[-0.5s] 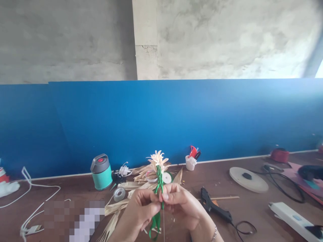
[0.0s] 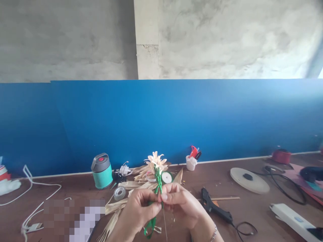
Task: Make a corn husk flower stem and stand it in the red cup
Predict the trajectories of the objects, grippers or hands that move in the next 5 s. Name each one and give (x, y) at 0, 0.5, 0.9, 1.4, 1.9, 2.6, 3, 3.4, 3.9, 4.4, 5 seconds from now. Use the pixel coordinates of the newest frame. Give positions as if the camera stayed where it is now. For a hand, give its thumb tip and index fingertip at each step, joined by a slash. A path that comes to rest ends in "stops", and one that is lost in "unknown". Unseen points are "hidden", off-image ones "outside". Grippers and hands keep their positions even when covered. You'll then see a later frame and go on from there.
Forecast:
corn husk flower with green ribbon-wrapped stem: (158, 175) (158, 175) (157, 175) (157, 175) (160, 176) (162, 175) (168, 176) (165, 178) (160, 175) (161, 174) (163, 175)
left hand: (163, 204)/(161, 208) (160, 196)/(160, 205) (161, 198)/(160, 206) (160, 202)/(155, 206) (162, 203)/(157, 208) (163, 204)/(156, 215) (163, 205)/(162, 213) (165, 212)/(162, 215) (162, 201)/(162, 209) (162, 202)/(160, 214) (162, 203)/(156, 212)
right hand: (161, 196)/(161, 201) (156, 189)/(162, 195) (155, 191)/(160, 195) (161, 197)/(159, 197) (161, 196)/(162, 199) (156, 197)/(161, 201) (163, 197)/(162, 204) (164, 204)/(163, 209) (160, 191)/(161, 197) (155, 192)/(164, 197) (163, 193)/(162, 200)

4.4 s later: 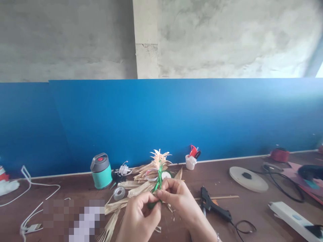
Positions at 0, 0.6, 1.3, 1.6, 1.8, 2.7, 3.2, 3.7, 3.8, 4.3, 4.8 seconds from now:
corn husk flower with green ribbon-wrapped stem: (160, 173) (163, 174) (160, 172) (164, 171) (165, 171) (161, 169) (160, 172) (158, 169) (158, 169) (159, 172) (153, 173)
left hand: (162, 202)/(160, 213) (162, 203)/(155, 211) (162, 199)/(160, 211) (163, 196)/(156, 207) (162, 193)/(155, 205) (163, 190)/(162, 202) (163, 194)/(161, 205) (160, 192)/(159, 203) (163, 194)/(161, 203) (164, 196)/(162, 206) (161, 194)/(158, 203)
right hand: (154, 192)/(163, 197) (162, 193)/(161, 199) (158, 186)/(163, 194) (160, 186)/(164, 192) (161, 184)/(165, 189) (157, 184)/(158, 191) (158, 187)/(163, 196) (155, 183)/(160, 192) (156, 183)/(161, 192) (156, 186)/(162, 194) (159, 186)/(157, 195)

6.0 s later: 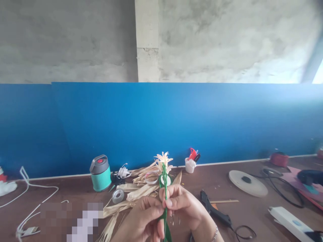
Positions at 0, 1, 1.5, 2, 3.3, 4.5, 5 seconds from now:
corn husk flower with green ribbon-wrapped stem: (165, 177) (160, 176) (163, 176) (163, 177) (166, 175) (166, 173) (158, 174)
left hand: (165, 204)/(166, 217) (157, 199)/(160, 208) (164, 202)/(159, 214) (164, 208)/(157, 216) (164, 208)/(158, 216) (161, 200)/(161, 210) (163, 196)/(158, 209)
right hand: (165, 202)/(166, 205) (155, 194)/(160, 197) (157, 199)/(165, 203) (157, 203)/(165, 205) (159, 185)/(167, 195) (159, 181)/(166, 189) (162, 178)/(162, 192)

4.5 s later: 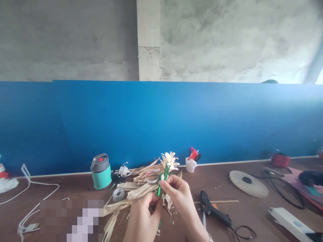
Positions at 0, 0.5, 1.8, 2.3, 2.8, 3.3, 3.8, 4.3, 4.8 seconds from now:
corn husk flower with green ribbon-wrapped stem: (167, 173) (158, 173) (161, 177) (162, 178) (161, 177) (158, 175) (154, 175) (160, 174) (158, 176)
left hand: (161, 199)/(162, 209) (163, 195)/(158, 208) (166, 208)/(160, 214) (166, 209)/(159, 219) (167, 209)/(160, 218) (161, 203)/(158, 212) (163, 202)/(159, 211) (166, 203)/(160, 212) (165, 207)/(164, 216)
right hand: (160, 180)/(166, 189) (163, 178)/(162, 192) (157, 195)/(164, 203) (158, 201)/(166, 210) (163, 208)/(163, 209) (155, 197)/(161, 201) (161, 187)/(156, 195) (158, 193)/(164, 199) (153, 200)/(162, 199)

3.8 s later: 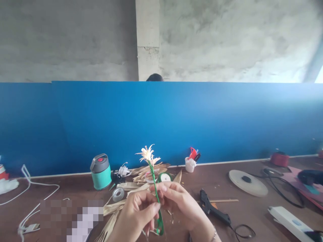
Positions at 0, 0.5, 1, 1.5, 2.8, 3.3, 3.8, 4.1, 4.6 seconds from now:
corn husk flower with green ribbon-wrapped stem: (153, 175) (159, 174) (157, 176) (160, 175) stops
left hand: (162, 202)/(159, 211) (165, 202)/(159, 211) (164, 207)/(163, 216) (162, 206)/(163, 213) (162, 206)/(157, 213) (162, 202)/(155, 211) (163, 206)/(156, 214) (163, 207)/(158, 213) (163, 205)/(154, 214)
right hand: (160, 187)/(155, 194) (157, 192)/(163, 198) (152, 199)/(162, 199) (149, 192)/(161, 196) (158, 201)/(159, 206) (156, 199)/(163, 201) (156, 201)/(164, 201) (154, 200)/(163, 201) (157, 202)/(160, 203)

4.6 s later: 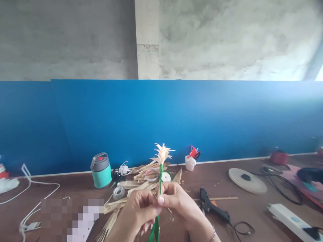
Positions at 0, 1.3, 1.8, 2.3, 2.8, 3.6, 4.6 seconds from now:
left hand: (163, 203)/(154, 212) (163, 208)/(155, 216) (163, 206)/(163, 223) (164, 224)/(162, 217) (159, 221)/(160, 218) (167, 220)/(162, 225) (166, 211)/(159, 216)
right hand: (158, 200)/(160, 201) (158, 202)/(164, 204) (161, 207)/(164, 210) (162, 207)/(166, 210) (161, 206)/(167, 208) (162, 215)/(166, 214) (160, 205)/(167, 205)

